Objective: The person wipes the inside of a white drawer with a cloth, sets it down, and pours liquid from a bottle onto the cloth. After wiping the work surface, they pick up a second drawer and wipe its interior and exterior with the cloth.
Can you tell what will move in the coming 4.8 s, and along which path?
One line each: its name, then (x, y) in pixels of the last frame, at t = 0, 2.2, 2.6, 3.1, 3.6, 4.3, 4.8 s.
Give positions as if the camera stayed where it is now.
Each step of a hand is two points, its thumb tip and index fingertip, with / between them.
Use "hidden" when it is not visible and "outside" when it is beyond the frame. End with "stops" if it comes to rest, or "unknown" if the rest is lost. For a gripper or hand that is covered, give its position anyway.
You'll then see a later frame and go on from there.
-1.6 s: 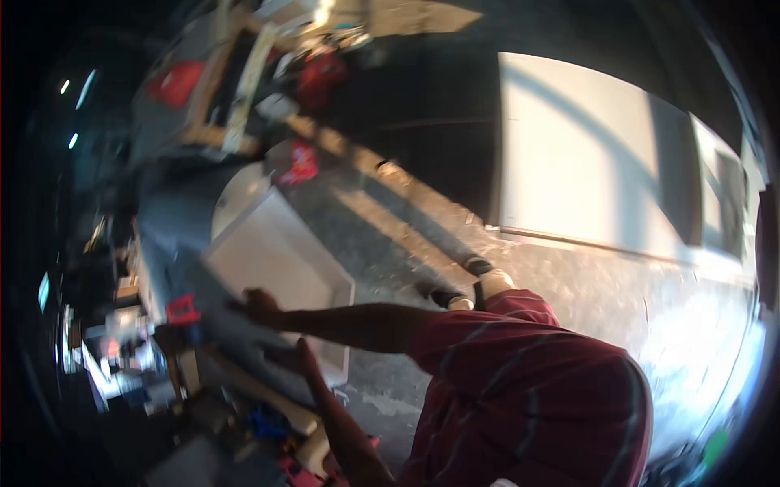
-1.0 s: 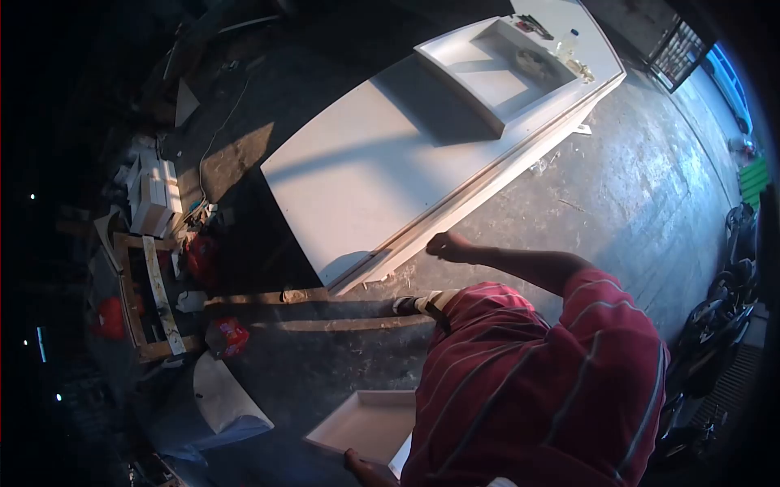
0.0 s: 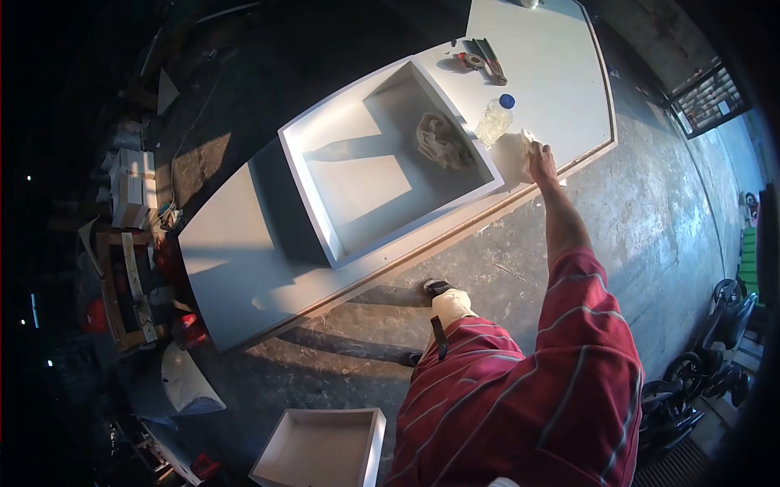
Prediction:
white wooden drawer: (321, 453) (238, 479) (216, 470) (191, 456) (190, 455) (172, 448) (174, 449)
white wiping cloth: (528, 153) (215, 456) (247, 480) (219, 480) (222, 473) (186, 431) (176, 434)
left hand: (322, 432)/(327, 432) outside (217, 483)/(211, 483) (191, 471)/(186, 472) (187, 466)/(182, 468) (178, 461)/(168, 460) (177, 463)/(173, 466)
right hand: (531, 150)/(533, 138) (216, 464)/(210, 463) (241, 479)/(242, 481) (222, 473)/(222, 478) (223, 469)/(223, 474) (191, 437)/(187, 434) (177, 440)/(174, 438)

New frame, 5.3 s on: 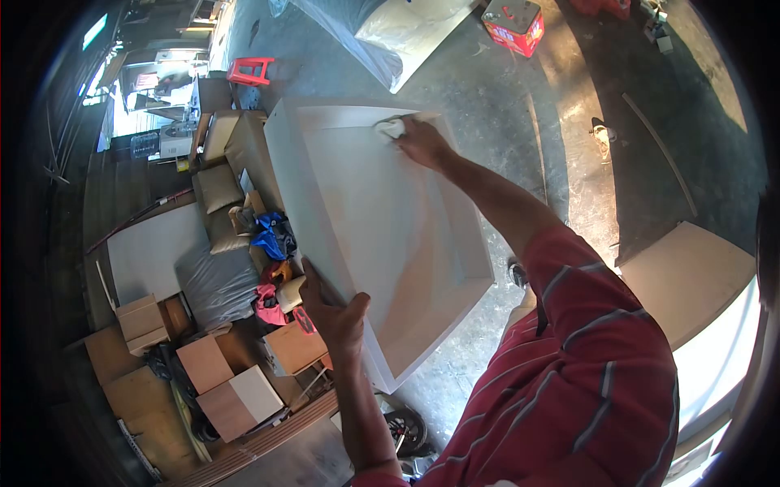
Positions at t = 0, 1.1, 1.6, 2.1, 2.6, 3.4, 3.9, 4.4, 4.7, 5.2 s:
white wooden drawer: (378, 234) (415, 212) (406, 230) (431, 216) (433, 213) (428, 223) (437, 231) (425, 211) (429, 194) (441, 210)
white wiping cloth: (392, 127) (449, 199) (413, 139) (463, 235) (428, 265) (459, 276) (460, 286) (467, 189) (462, 195) (513, 130)
left hand: (361, 292)/(312, 254) (405, 268)/(351, 225) (398, 289)/(344, 250) (421, 262)/(377, 225) (413, 246)/(372, 215) (394, 244)/(353, 206) (408, 251)/(367, 209) (401, 236)/(353, 201) (409, 235)/(358, 195) (410, 256)/(367, 213)
right hand: (404, 140)/(397, 134) (437, 203)/(435, 195) (423, 150)/(420, 144) (469, 242)/(466, 240) (431, 268)/(428, 265) (452, 284)/(451, 279) (457, 290)/(460, 290) (466, 201)/(465, 198) (471, 207)/(467, 200) (501, 142)/(500, 139)

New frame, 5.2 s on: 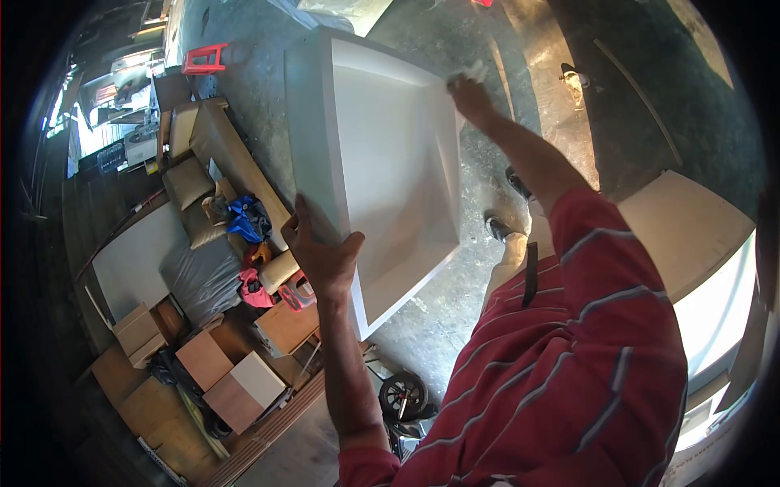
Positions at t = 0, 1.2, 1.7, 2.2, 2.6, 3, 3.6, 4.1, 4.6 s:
white wooden drawer: (378, 177) (359, 54) (294, 29) (212, 38) (231, 42) (248, 75) (306, 38) (314, 3) (369, 53)
white wiping cloth: (467, 79) hidden hidden hidden (263, 157) (262, 91) (270, 12) outside outside
left hand: (350, 231)/(299, 192) (332, 232)/(349, 219) (260, 154)/(284, 121) (221, 139)/(240, 108) (261, 134)/(283, 104) (283, 151)/(305, 131) (295, 125)/(222, 85) (216, 129)/(181, 69) (266, 125)/(243, 74)
right hand: (455, 94)/(453, 90) (380, 10)/(355, 2) outside unknown

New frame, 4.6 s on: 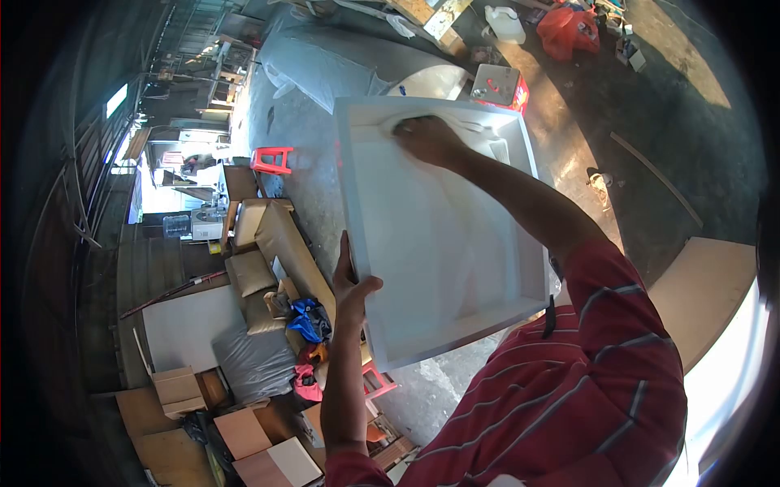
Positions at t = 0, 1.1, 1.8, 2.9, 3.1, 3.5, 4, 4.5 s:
white wooden drawer: (441, 229) (365, 243) (317, 113) (319, 84) (319, 86) stops
white wiping cloth: (433, 124) hidden hidden (337, 68) (340, 74) (361, 74) (374, 82) (341, 142)
left hand: (378, 279)/(352, 230) (339, 279)/(314, 242) (288, 136)/(282, 108) (294, 101)/(295, 76) (293, 103)/(295, 79) stops
right hand: (406, 138)/(402, 130) (333, 201)/(328, 189) (305, 93)/(303, 89) (312, 77)/(312, 71) (312, 67)/(315, 62) (347, 71)/(349, 66) (371, 92)/(375, 87) (340, 148)/(341, 148)

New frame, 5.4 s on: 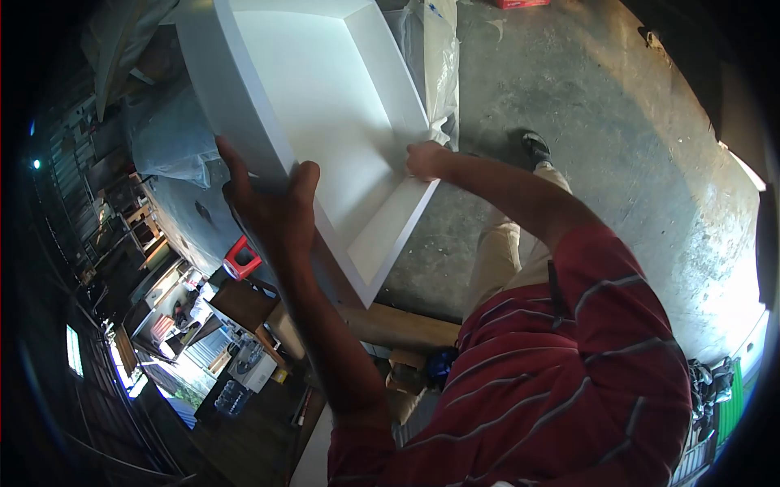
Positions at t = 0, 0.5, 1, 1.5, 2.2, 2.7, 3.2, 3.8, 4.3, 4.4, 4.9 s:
white wooden drawer: (317, 136) (324, 120) (316, 121) (299, 111) (296, 106) (278, 99) (271, 95) (274, 93) stops
white wiping cloth: (429, 144) (387, 88) (402, 143) (369, 231) outside (214, 104) hidden (219, 76) (182, 60) (167, 7) (186, 7)
left hand: (306, 162)/(222, 136) (306, 154)/(218, 128) (306, 154)/(217, 126) (306, 146)/(220, 134) (306, 144)/(221, 140) (310, 138)/(191, 192) (301, 117)/(187, 166) (301, 106)/(184, 165) (306, 111)/(191, 169) (303, 103)/(188, 162) (310, 136)/(189, 166)
right hand: (424, 168)/(418, 165) (391, 60)/(371, 77) (421, 155)/(415, 152) (329, 185)/(313, 202) (243, 8)/(219, 29) (209, 96)/(198, 70) unknown

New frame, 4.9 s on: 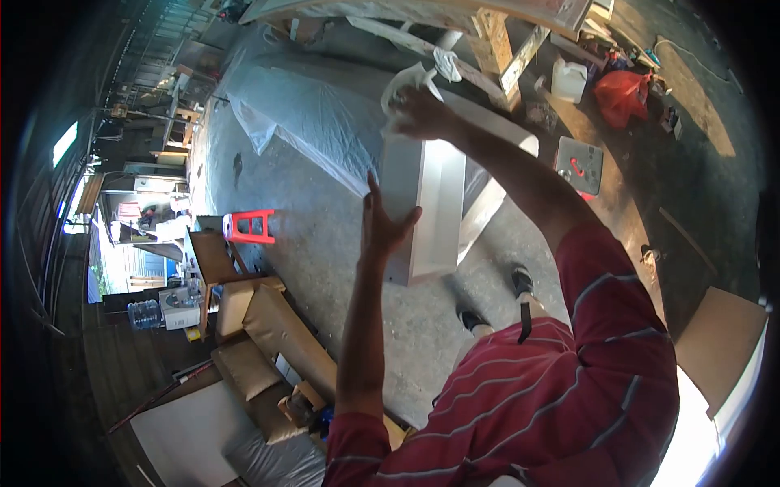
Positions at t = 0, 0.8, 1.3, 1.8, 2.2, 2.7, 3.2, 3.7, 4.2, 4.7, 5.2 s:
white wooden drawer: (422, 189) (405, 197) (395, 197) (408, 175) (412, 184) (412, 181) (409, 190) (415, 184) (406, 195) stops
white wiping cloth: (408, 91) (387, 226) (394, 214) (419, 68) (394, 150) (401, 226) (398, 236) (344, 279) (409, 188) (396, 147) (403, 96)
left hand: (418, 214)/(361, 176) (424, 271)/(364, 232) (425, 270)/(365, 232) (423, 269)/(367, 229) (426, 268)/(365, 229) (428, 265)/(387, 227) (417, 242)/(395, 219) (335, 275)/(334, 273) (427, 200)/(397, 165) (423, 217)/(373, 192) (420, 219)/(376, 195)
right hand: (398, 127)/(393, 102) (396, 231)/(382, 215) (404, 245)/(386, 227) (412, 60)/(419, 60) (401, 182)/(385, 158) (414, 140)/(430, 142) (417, 139)/(428, 142) (419, 139)/(431, 140) (422, 153)/(417, 140) (398, 164)/(387, 150) (397, 118)/(387, 103)

